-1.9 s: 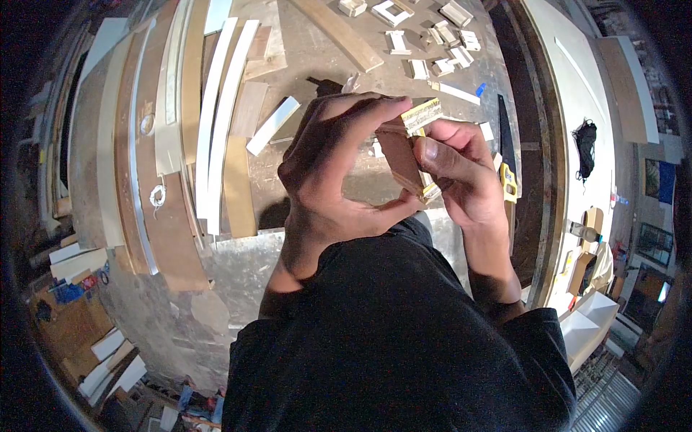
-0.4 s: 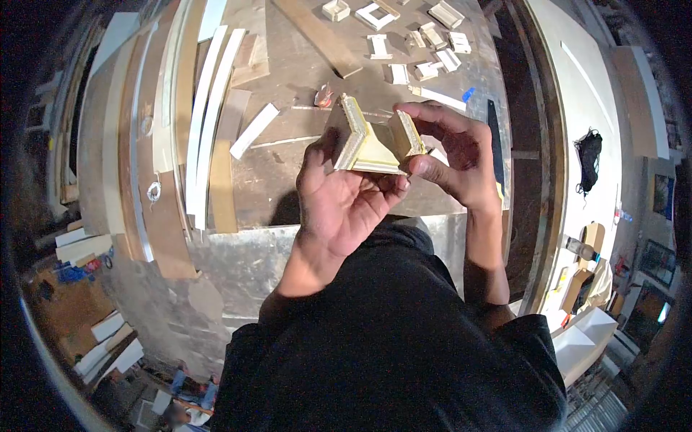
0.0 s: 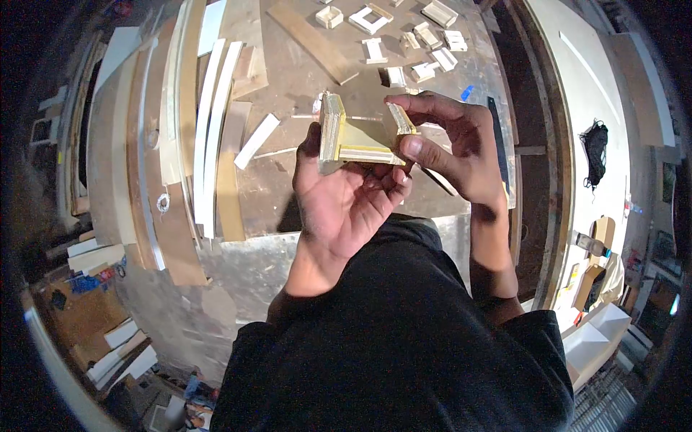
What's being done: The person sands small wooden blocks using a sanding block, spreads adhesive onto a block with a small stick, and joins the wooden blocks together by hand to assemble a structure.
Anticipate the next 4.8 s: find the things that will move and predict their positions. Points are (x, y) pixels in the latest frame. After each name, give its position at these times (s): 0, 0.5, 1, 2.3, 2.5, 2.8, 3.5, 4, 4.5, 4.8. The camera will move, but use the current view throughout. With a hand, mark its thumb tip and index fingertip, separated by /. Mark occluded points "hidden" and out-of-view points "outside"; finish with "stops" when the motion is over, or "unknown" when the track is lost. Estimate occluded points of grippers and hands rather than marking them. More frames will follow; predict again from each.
U-shaped wooden block assembly: (365, 135) (372, 114) (374, 112) (375, 112) (377, 110) (378, 113) (372, 114) (374, 111) (372, 118) (375, 122)
left hand: (304, 129)/(380, 122) (305, 103)/(379, 98) (303, 113)/(346, 91) (375, 133)/(355, 102) (375, 133)/(356, 99) (378, 136)/(355, 101) (366, 135)/(345, 99) (375, 142)/(331, 98) (367, 149)/(305, 103) (371, 158)/(335, 99)
right hand: (397, 148)/(395, 105) (403, 129)/(400, 81) (406, 129)/(403, 79) (406, 121)/(407, 84) (410, 120)/(410, 84) (407, 123)/(409, 87) (405, 125)/(406, 87) (417, 129)/(413, 91) (410, 143)/(403, 100) (406, 157)/(406, 96)

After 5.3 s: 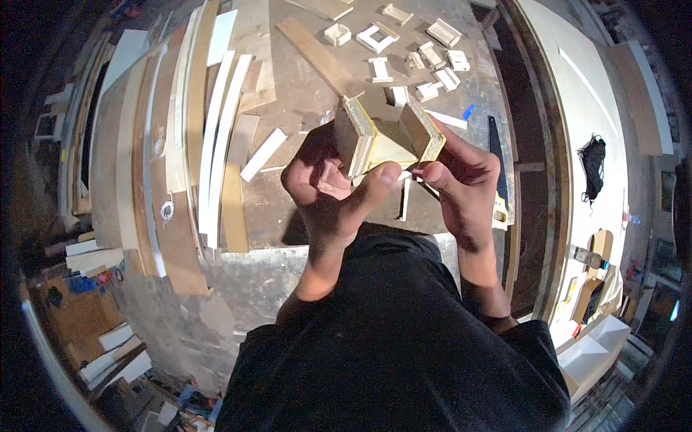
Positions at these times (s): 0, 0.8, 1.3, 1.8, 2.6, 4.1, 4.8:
U-shaped wooden block assembly: (389, 140) (385, 124) (396, 125) (408, 131) (455, 162) (389, 144) (389, 146)
left hand: (391, 174)/(359, 119) (386, 148)/(373, 124) (399, 143)/(392, 132) (418, 155)/(398, 140) (426, 242)/(416, 116) (388, 176)/(379, 133) (388, 185)/(373, 133)
right hand: (416, 173)/(420, 125) (371, 196)/(417, 113) (382, 163)/(434, 106) (393, 157)/(433, 110) (516, 184)/(435, 132) (413, 206)/(405, 125) (394, 202)/(416, 120)

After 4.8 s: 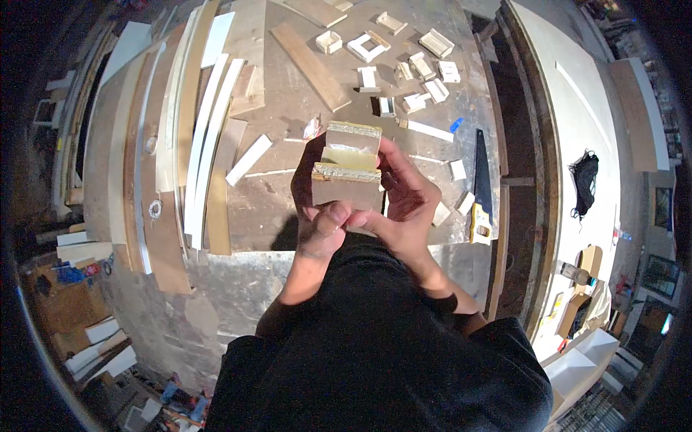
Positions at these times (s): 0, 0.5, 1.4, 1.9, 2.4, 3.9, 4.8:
U-shaped wooden block assembly: (348, 164) (262, 180) (246, 203) (315, 204) (367, 205) (299, 209) (281, 191)
long thin wooden strip: (279, 172) (279, 172) (279, 172) (279, 172) (279, 172) (324, 168) (327, 177)
left hand: (344, 204)/(338, 149) (247, 214)/(246, 151) (213, 233)/(244, 183) (282, 239)/(311, 176) (342, 249)/(359, 177) (289, 239)/(292, 185) (260, 217)/(284, 175)
right hand: (347, 221)/(378, 138) (484, 197)/(459, 202) outside (549, 380)/(484, 373) (514, 171)/(493, 171) (396, 164)/(400, 162) (399, 168)/(409, 173)

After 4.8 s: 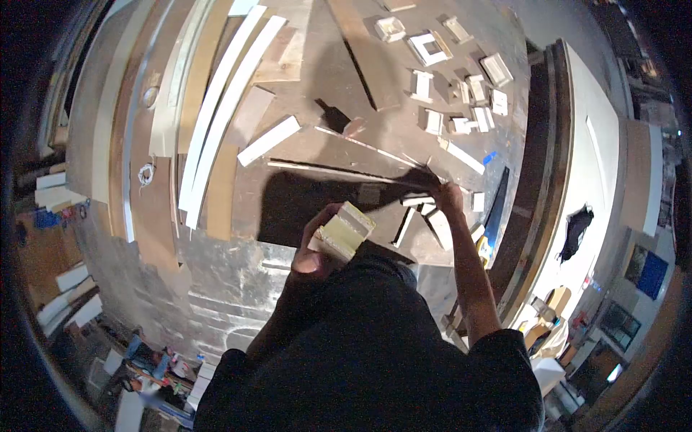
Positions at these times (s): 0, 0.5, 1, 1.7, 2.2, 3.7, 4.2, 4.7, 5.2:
U-shaped wooden block assembly: (343, 232) (319, 225) (367, 279) (405, 337) (422, 351) (449, 371) (465, 375) (460, 371) (462, 364)
short wooden glue stick: hidden hidden (442, 275) (440, 345) (434, 339) (463, 364) (479, 368) (480, 374) (477, 360)
left hand: (315, 261)/(345, 209) (293, 262)/(324, 194) (357, 323)/(343, 223) (389, 367)/(393, 303) (403, 381)/(419, 324) (440, 406)/(450, 336) (449, 414)/(468, 348) (453, 405)/(458, 334) (452, 397)/(457, 327)
right hand: (429, 188)/(435, 194) (421, 191)/(418, 192) (441, 285)/(437, 257) (441, 354)/(461, 346) (445, 343)/(452, 352) (468, 370)/(477, 374) (484, 379)/(488, 376) (476, 383)/(491, 379) (480, 367)/(497, 369)

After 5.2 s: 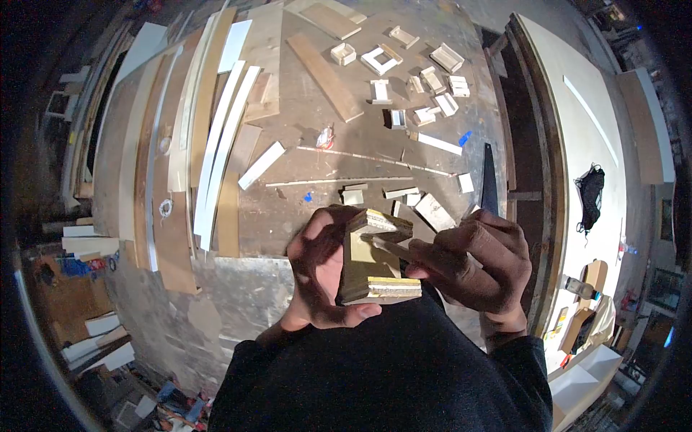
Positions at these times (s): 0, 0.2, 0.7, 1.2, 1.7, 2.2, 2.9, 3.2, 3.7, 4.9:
U-shaped wooden block assembly: (376, 258) (379, 256) (376, 256) (370, 261) (354, 256) (322, 208) (332, 199) (325, 200) (345, 228) (365, 248)
short wooden glue stick: (389, 246) (383, 242) (397, 245) (397, 250) (409, 259) (381, 242) (381, 221) (405, 234) (406, 236) (390, 221)
left hand: (378, 310)/(355, 211) (372, 305)/(346, 207) (378, 305)/(349, 208) (368, 308)/(340, 212) (344, 300)/(333, 209) (258, 236)/(330, 174) (268, 207)/(353, 169) (263, 209)/(341, 167) (321, 257)/(339, 183) (370, 273)/(340, 207)
right hand: (413, 271)/(417, 252) (404, 266)/(410, 248) (413, 269)/(428, 246) (412, 269)/(425, 253) (431, 282)/(439, 267) (401, 260)/(411, 246) (393, 247)/(400, 228) (417, 256)/(432, 233) (417, 251)/(428, 226) (396, 222)/(400, 209)

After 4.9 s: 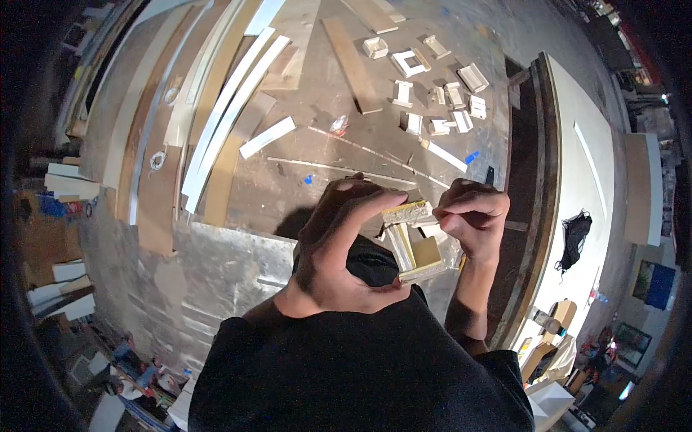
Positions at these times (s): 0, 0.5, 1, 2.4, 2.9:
U-shaped wooden block assembly: (411, 242) (402, 236) (364, 207) (215, 171) (222, 170)
short wooden glue stick: (424, 220) (412, 219) (379, 195) (248, 169) (259, 173)
left hand: (404, 268)/(402, 196) (395, 263)/(393, 190) (366, 244)/(354, 168) (218, 211)/(200, 142) (211, 202)/(221, 145)
right hand: (429, 222)/(436, 211) (418, 219)/(424, 211) (392, 202)/(400, 196) (257, 176)/(261, 174) (269, 184)/(274, 178)

